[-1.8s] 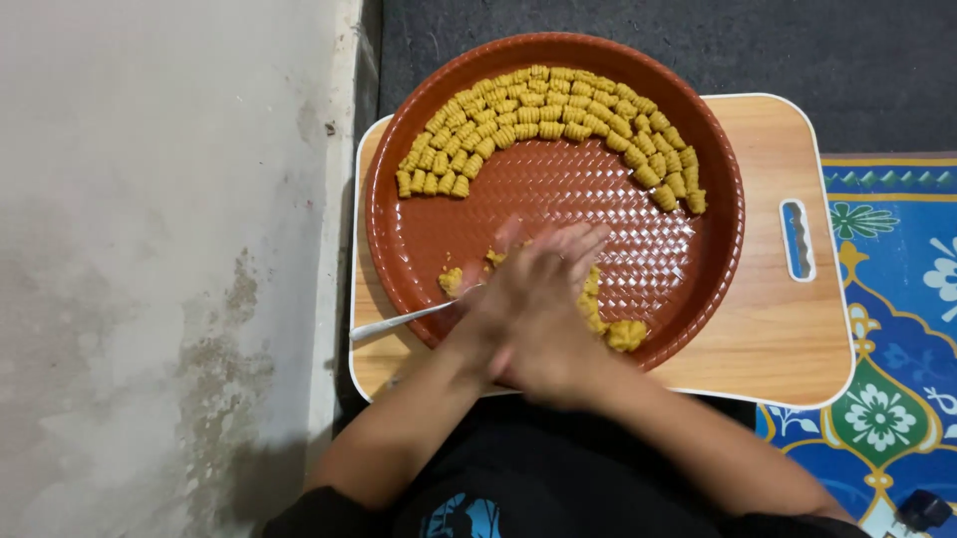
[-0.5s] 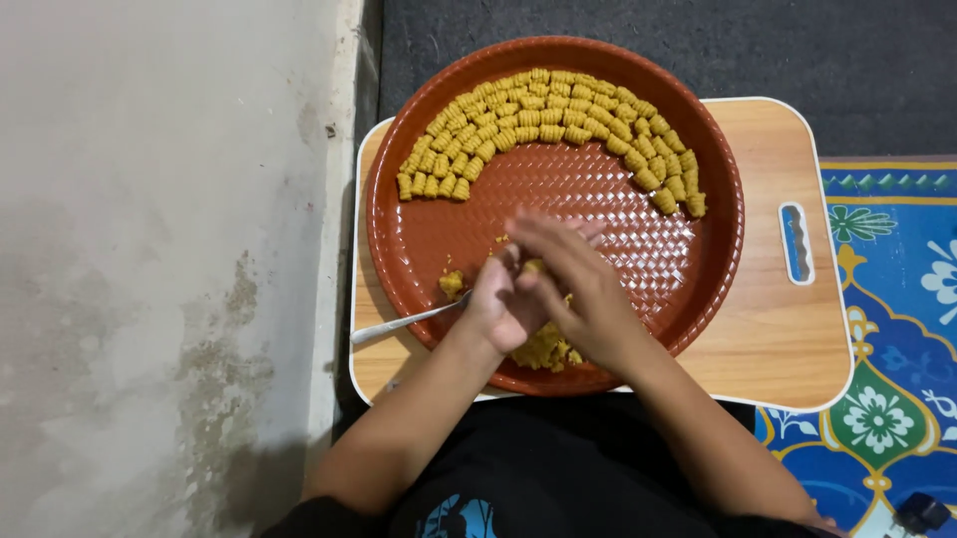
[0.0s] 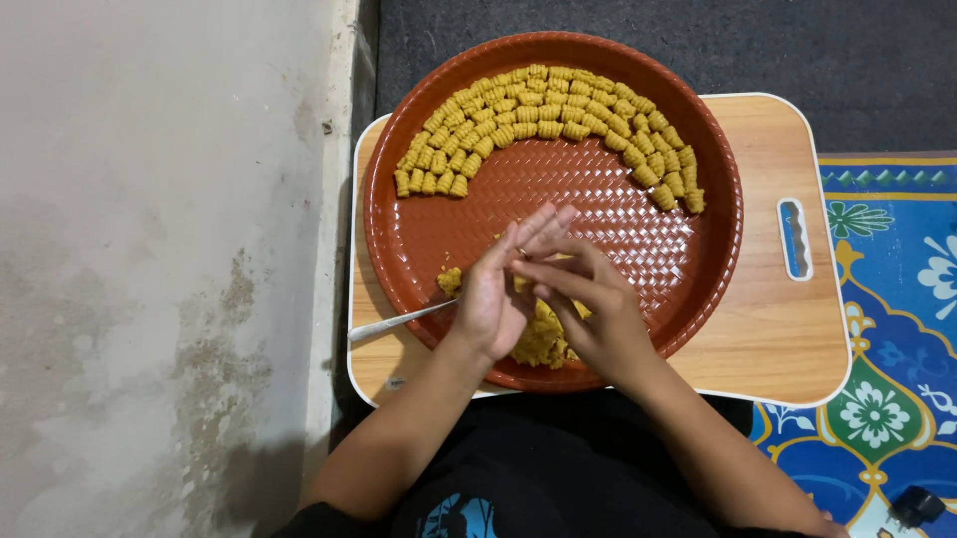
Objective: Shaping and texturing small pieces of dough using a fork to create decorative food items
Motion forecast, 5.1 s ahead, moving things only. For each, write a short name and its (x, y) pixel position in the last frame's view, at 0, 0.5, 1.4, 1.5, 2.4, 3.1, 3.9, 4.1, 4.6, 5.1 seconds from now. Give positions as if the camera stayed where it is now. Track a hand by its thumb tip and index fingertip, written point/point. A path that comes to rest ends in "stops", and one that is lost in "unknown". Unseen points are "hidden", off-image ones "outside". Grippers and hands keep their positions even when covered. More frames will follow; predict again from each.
metal fork: (416, 314) (416, 314) (416, 314) (416, 314) (435, 305) (508, 307) (515, 304) (514, 302) (517, 296) (521, 295)
small yellow dough piece: (531, 292) (534, 314) (557, 288) (559, 285) (582, 269) (575, 273) (566, 278) (567, 274) (570, 254) (573, 250)
left hand: (511, 225)/(554, 204) (535, 258)/(571, 245) (530, 252)/(570, 222) (530, 220)/(537, 189) (428, 323)/(426, 328) (499, 323)/(515, 323) (512, 310)/(520, 330) (512, 306)/(522, 326) (512, 306)/(524, 314) (511, 303)/(524, 312)
right hand: (533, 291)/(518, 278) (530, 301)/(516, 230) (509, 346)/(490, 246) (571, 263)/(535, 226) (580, 265)/(570, 253) (565, 277)/(554, 283) (559, 290)/(551, 268) (559, 286)/(549, 262) (545, 276)/(552, 231) (550, 256)/(553, 234)

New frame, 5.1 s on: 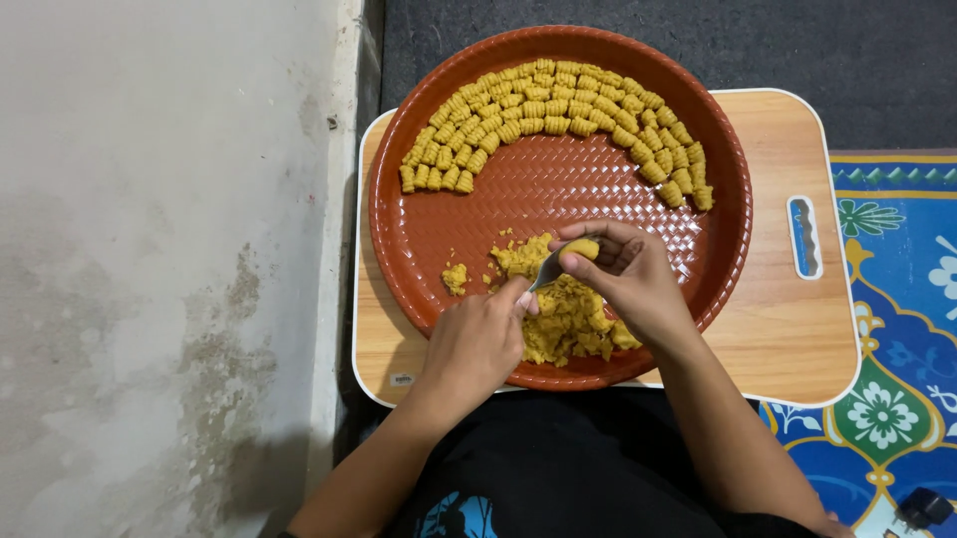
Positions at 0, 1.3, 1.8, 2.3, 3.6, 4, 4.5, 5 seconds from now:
small yellow dough piece: (580, 251) (576, 273) (563, 266) (574, 256) hidden hidden hidden (562, 243)
left hand: (516, 304)/(529, 313) (509, 317)/(520, 340) (520, 321)/(537, 336) stops
right hand: (557, 257)/(560, 235) (574, 290)/(560, 255) (570, 263)/(569, 223) (556, 258)/(552, 243) (543, 278)/(553, 257) (543, 267)/(549, 263) (555, 271)/(547, 269) (563, 256)/(555, 251)

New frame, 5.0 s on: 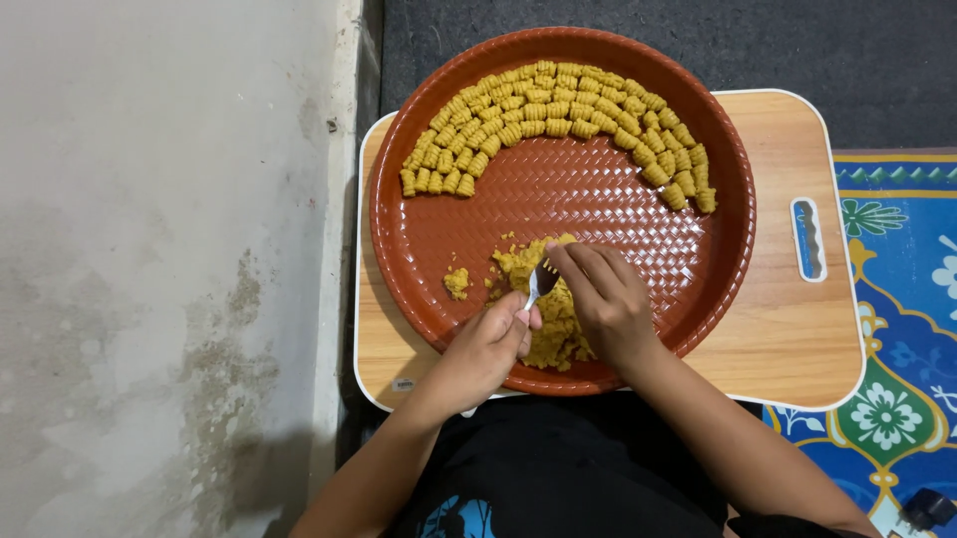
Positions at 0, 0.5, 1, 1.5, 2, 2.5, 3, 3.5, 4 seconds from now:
metal fork: (526, 308) (528, 309) (527, 314) (529, 311) (526, 309) (493, 312) (457, 333) (465, 315) (467, 314)
small yellow dough piece: (562, 244) (563, 245) (562, 249) (561, 252) (552, 248) (590, 151) (613, 149) stops
left hand: (524, 314)/(540, 330) (525, 316)/(541, 332) (523, 318)/(541, 336) (526, 317)/(541, 333) (525, 317)/(539, 332) (492, 332)/(502, 343) (453, 342)/(450, 360) (466, 330)/(460, 356) (462, 328)/(468, 348)
right hand: (563, 257)/(555, 251) (563, 255)/(557, 248) (558, 250)/(557, 246) (548, 271)/(550, 259) (555, 256)/(561, 235) (583, 165)/(592, 154) (616, 164)/(620, 144) (545, 264)/(549, 230) (558, 298)/(558, 263)

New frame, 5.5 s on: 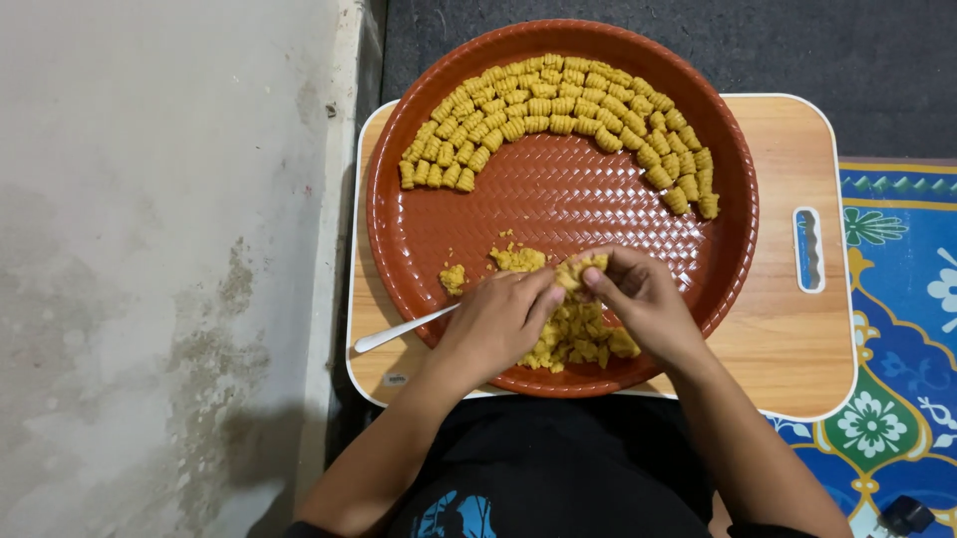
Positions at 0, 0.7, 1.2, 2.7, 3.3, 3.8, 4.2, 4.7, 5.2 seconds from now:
metal fork: (423, 320) (423, 320) (423, 320) (423, 320) (423, 320) (423, 320) (423, 320) (423, 320) (456, 304)
small yellow dough piece: (580, 271) (579, 271) (589, 276) hidden hidden hidden hidden (561, 263) (581, 252)
left hand: (554, 294)/(554, 296) (563, 290)/(556, 310) (555, 306)/(529, 330) (564, 261)/(592, 208) (613, 272)/(639, 246) (534, 340)/(619, 266) (518, 256)/(590, 242) (576, 258)/(571, 183) (456, 311)/(455, 303)
right hand: (583, 276)/(571, 269) (572, 292)/(567, 244) (588, 278)/(581, 273) (556, 291)/(551, 276) (482, 416)/(482, 314) (524, 377)/(496, 274) (511, 423)/(475, 290) (607, 228)/(559, 213) (584, 248)/(569, 240)

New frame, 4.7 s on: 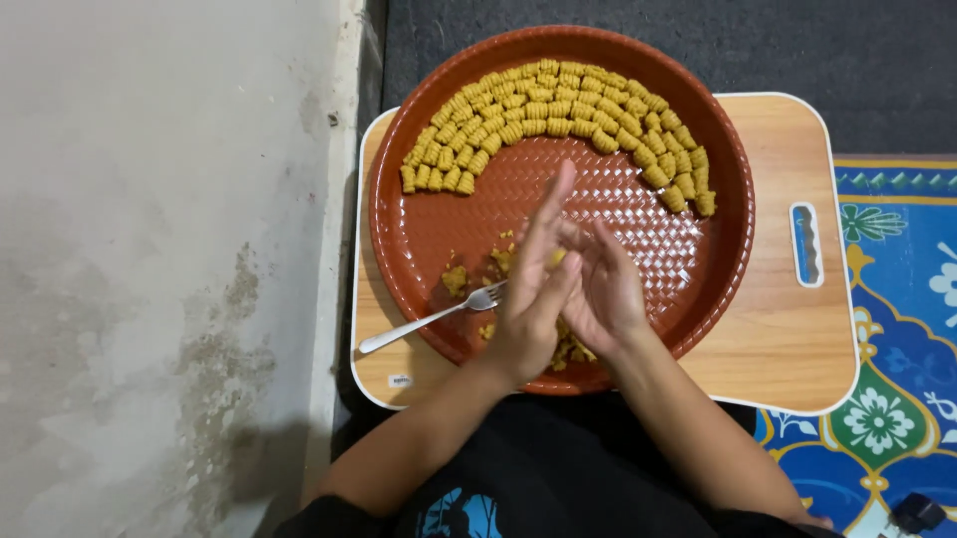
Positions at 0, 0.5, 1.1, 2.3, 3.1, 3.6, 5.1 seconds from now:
metal fork: (429, 320) (455, 302) (498, 287) (510, 283) (525, 280) stops
small yellow dough piece: (558, 259) (579, 249) (535, 274) (552, 262) (571, 250) (570, 250) (565, 239)
left hand: (571, 250)/(565, 177) (456, 310)/(455, 303) (492, 301)/(492, 299) (505, 292)/(510, 287) (523, 294)/(520, 282) (524, 292)/(520, 281) (514, 289)/(513, 292)
right hand: (604, 224)/(556, 210) (582, 244)/(567, 237) (532, 284)/(536, 264) (539, 287)/(543, 234) (545, 249)/(546, 234) (565, 235)/(550, 231) (558, 247)/(558, 245)

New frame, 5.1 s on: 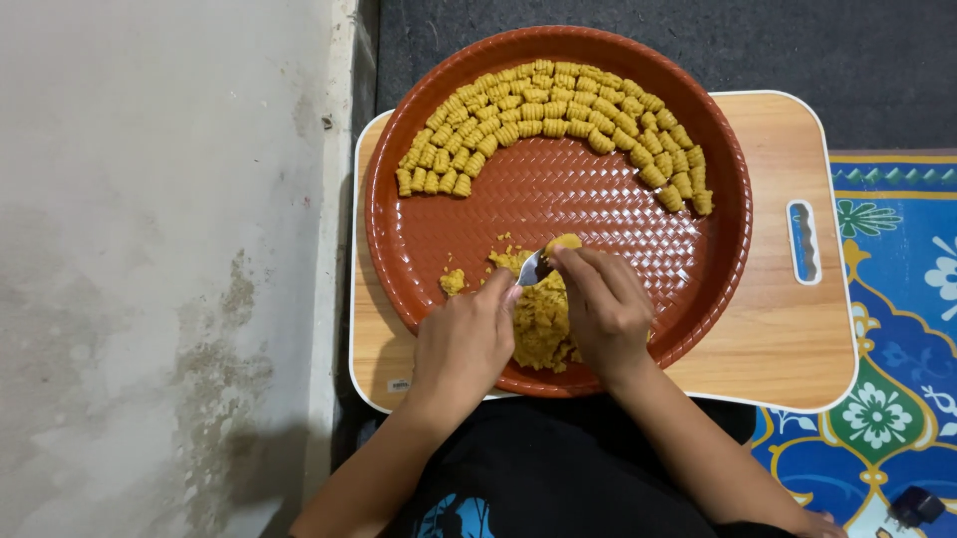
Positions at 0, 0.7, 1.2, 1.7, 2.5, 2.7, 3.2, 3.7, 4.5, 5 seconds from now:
metal fork: (517, 285) (515, 284) (511, 285) (514, 286) (460, 332) (447, 331) (464, 321) (465, 321) (417, 331) (418, 328)
small yellow dough piece: (564, 245) (561, 241) (555, 245) (547, 248) (632, 168) (628, 173) (623, 165) stops
crumbly yellow dough lump: hidden hidden hidden hidden hidden hidden hidden hidden (540, 284) (575, 273)
left hand: (514, 295)/(514, 298) (511, 294)/(510, 298) (510, 294)/(510, 300) (510, 296)/(509, 304) (454, 334)/(452, 337) (444, 337)/(445, 332) (461, 325)/(461, 327) (463, 322)/(455, 321) (507, 296)/(498, 268) (539, 312)/(535, 291)
right hand: (557, 252)/(557, 251) (563, 251)/(554, 247) (562, 248)/(560, 237) (549, 257)/(555, 233) (619, 178)/(634, 163) (617, 186)/(633, 166) (517, 294)/(512, 249) (532, 302)/(532, 264) (565, 292)/(543, 281) (571, 296)/(563, 260)

